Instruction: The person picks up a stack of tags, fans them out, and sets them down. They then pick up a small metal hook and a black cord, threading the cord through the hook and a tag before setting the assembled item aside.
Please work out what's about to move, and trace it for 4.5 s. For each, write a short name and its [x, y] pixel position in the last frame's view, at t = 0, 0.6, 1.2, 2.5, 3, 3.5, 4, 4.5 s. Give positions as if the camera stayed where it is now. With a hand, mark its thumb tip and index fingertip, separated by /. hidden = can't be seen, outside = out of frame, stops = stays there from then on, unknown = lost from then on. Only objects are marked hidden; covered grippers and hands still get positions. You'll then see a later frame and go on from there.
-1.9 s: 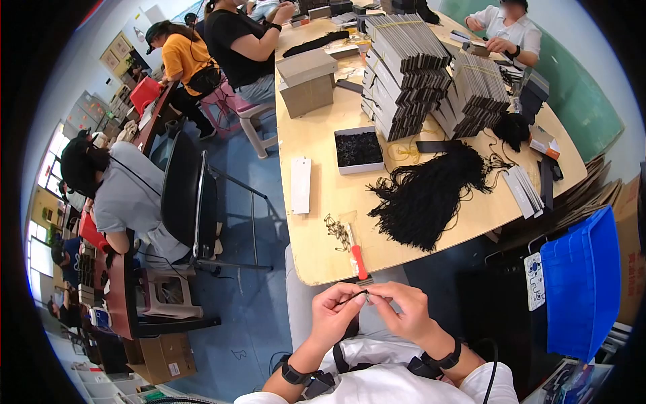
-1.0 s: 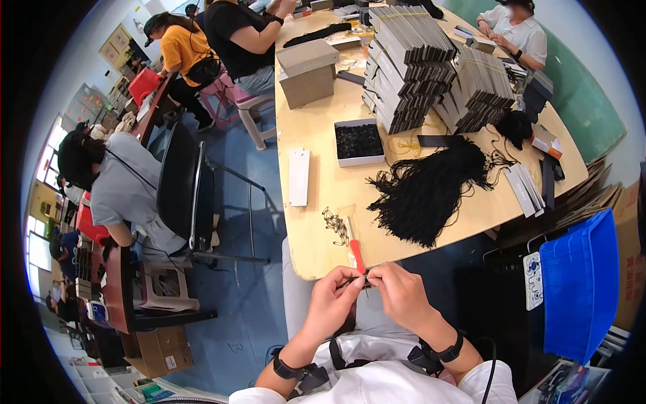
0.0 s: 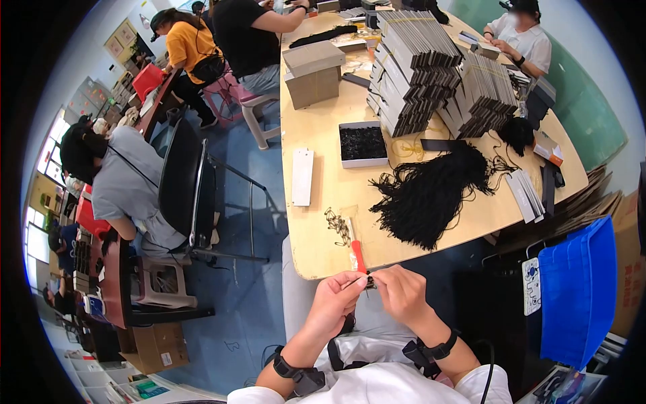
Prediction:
black cord: [368, 280] [372, 282] [373, 284] [377, 314] [366, 308] [371, 312] [368, 319] [367, 316]
left hand: [363, 278]/[367, 280] [367, 284]/[371, 283] [367, 284]/[371, 287] [354, 317]/[365, 309] [333, 302]/[329, 291] [335, 308]/[335, 303] [322, 298]/[335, 306] [319, 298]/[328, 289]
right hand: [379, 277]/[377, 273] [383, 279]/[381, 276] [380, 285]/[381, 280] [390, 318]/[392, 312] [395, 312]/[398, 308] [399, 312]/[402, 307] [394, 319]/[396, 317] [398, 321]/[400, 319]

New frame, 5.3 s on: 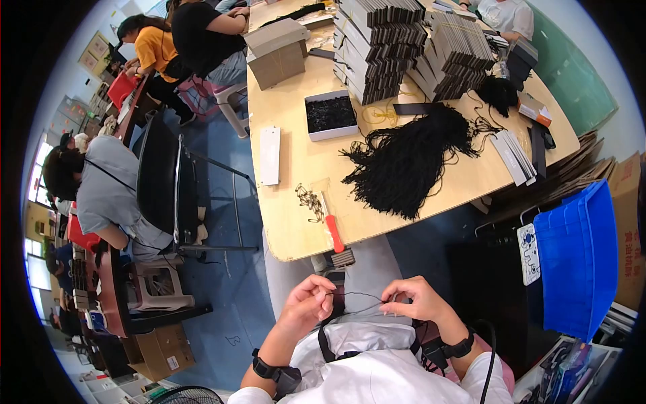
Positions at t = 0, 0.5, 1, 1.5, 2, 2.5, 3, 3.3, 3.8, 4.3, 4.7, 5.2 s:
black cord: [357, 295] [369, 277] [364, 270] [366, 280] [366, 282] [368, 278] [373, 289] [369, 296] [369, 302] [366, 304] [365, 310] [368, 301]
black and gray tag: hidden hidden [361, 265] [357, 272] [349, 279] [350, 271] [366, 288] [355, 282] [382, 301] [361, 283] hidden hidden
left hand: [321, 292]/[329, 286] [334, 277]/[333, 270] [332, 274]/[337, 268] [336, 281]/[338, 277] [349, 285]/[344, 281] [347, 285]/[344, 280] [344, 294]/[342, 289] [365, 311]/[366, 305] [367, 309]/[361, 302] [367, 313]/[361, 298] [367, 320]/[362, 303] [367, 305]/[358, 292]
right hand: [384, 307]/[385, 302] [402, 278]/[403, 276] [383, 272]/[384, 273] [382, 283]/[384, 282] [381, 285]/[383, 284] [390, 282]/[388, 282] [395, 292]/[387, 288] [374, 298]/[374, 297] [373, 299]/[378, 291] [375, 309]/[369, 294] [372, 311]/[366, 305] [356, 305]/[352, 286]

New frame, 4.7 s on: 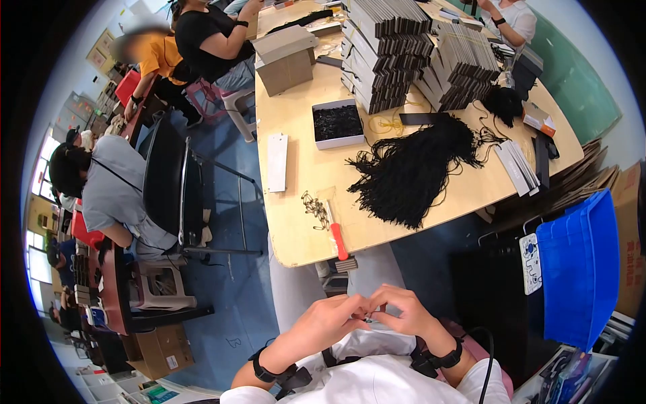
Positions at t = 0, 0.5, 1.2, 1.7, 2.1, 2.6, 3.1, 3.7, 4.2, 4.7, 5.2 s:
black cord: [366, 317] [370, 309] [346, 260] hidden hidden hidden hidden hidden hidden hidden hidden
black and gray tag: hidden hidden [391, 290] [475, 181] [513, 153] [520, 151] hidden hidden hidden hidden hidden
white paper tag: [277, 163] [277, 163] [277, 163] [277, 163] [277, 163] [284, 158] [297, 166] stops
black cord: hidden hidden hidden hidden hidden hidden [357, 201] [334, 229] [333, 242] [331, 247] [334, 252]
left hand: [368, 326]/[364, 310] [369, 312]/[361, 299] [317, 237]/[307, 231] [347, 214]/[336, 187] [269, 193]/[258, 181] [277, 181]/[263, 181] [314, 234]/[310, 228] [322, 239]/[316, 234] [325, 245]/[317, 240] [326, 251]/[318, 246] [328, 250]/[327, 248]
right hand: [374, 317]/[368, 312] [359, 312]/[355, 293] [382, 305]/[378, 270] [475, 196]/[477, 190] [521, 162]/[523, 154] [403, 198]/[399, 190] [361, 209]/[360, 205] [339, 240]/[332, 223] [339, 241]/[334, 228] [337, 240]/[335, 236] [338, 246]/[338, 243]

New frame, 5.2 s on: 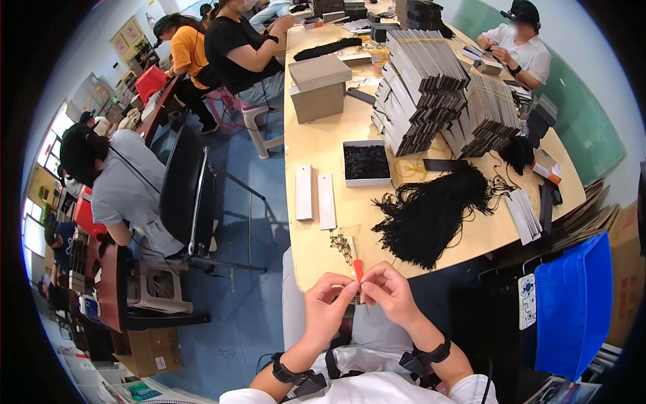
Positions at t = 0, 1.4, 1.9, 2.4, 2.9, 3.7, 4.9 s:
black cord: [360, 288] [374, 319] [375, 320] [377, 321] [376, 327] [371, 323] [378, 317]
small metal hook pin: [358, 285] [375, 329] hidden hidden hidden hidden hidden
left hand: [354, 286]/[353, 284] [370, 324]/[371, 322] [370, 323]/[373, 320] [375, 323]/[377, 320] [375, 323]/[378, 321] [370, 319]/[371, 319] [371, 315]/[373, 315]
right hand: [365, 284]/[364, 281] [375, 309]/[369, 294] [378, 325]/[380, 319] [380, 325]/[382, 317] [378, 329]/[380, 318] [382, 316]/[378, 310] [382, 314]/[382, 313]

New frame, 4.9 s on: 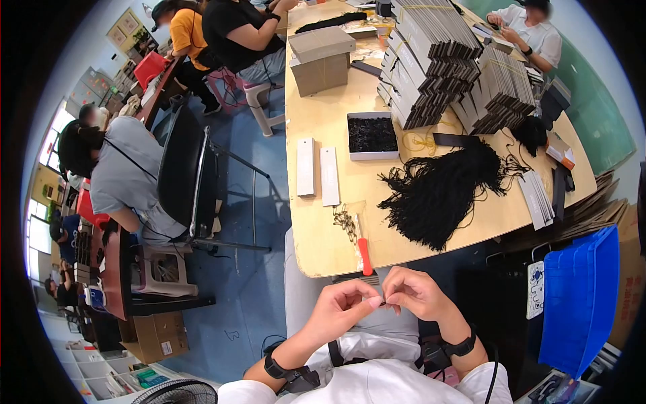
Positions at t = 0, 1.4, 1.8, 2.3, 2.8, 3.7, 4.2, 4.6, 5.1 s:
black cord: [384, 303] [380, 298] [373, 299] [368, 292] [371, 276] [371, 277] [369, 281] [374, 289] [376, 290]
left hand: [376, 301]/[378, 301] [387, 305]/[384, 300] [371, 303]/[375, 298] [371, 299]/[369, 293] [372, 280]/[369, 276] [371, 279]/[373, 280] [371, 283]/[372, 279] [375, 291]/[374, 287] [375, 292]/[376, 291]
right hand: [387, 300]/[388, 298] [391, 298]/[391, 293] [381, 300]/[387, 292] [382, 299]/[382, 287] [382, 280]/[386, 275] [387, 285]/[380, 274] [386, 285]/[382, 275] [388, 294]/[389, 285] [385, 297]/[388, 287]

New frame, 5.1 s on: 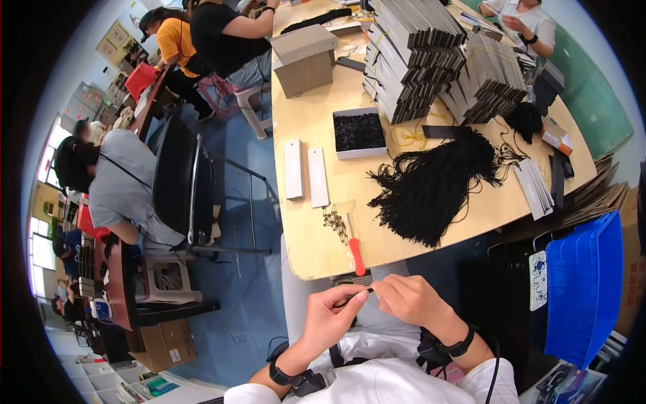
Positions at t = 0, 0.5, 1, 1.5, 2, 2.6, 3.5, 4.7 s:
black cord: [367, 291] [369, 295] [378, 308] [369, 317] [373, 309] [372, 316] [378, 290] [386, 299]
left hand: [366, 293]/[368, 292] [366, 295]/[371, 292] [357, 304]/[360, 295] [351, 314]/[358, 313] [348, 315]/[351, 308] [338, 302]/[341, 297] [350, 295]/[356, 292] [369, 306]/[363, 301]
right hand: [378, 297]/[380, 287] [372, 299]/[369, 287] [384, 311]/[383, 306] [376, 323]/[374, 315] [395, 310]/[391, 305] [404, 316]/[404, 316] [398, 287]/[398, 288] [403, 296]/[400, 297]

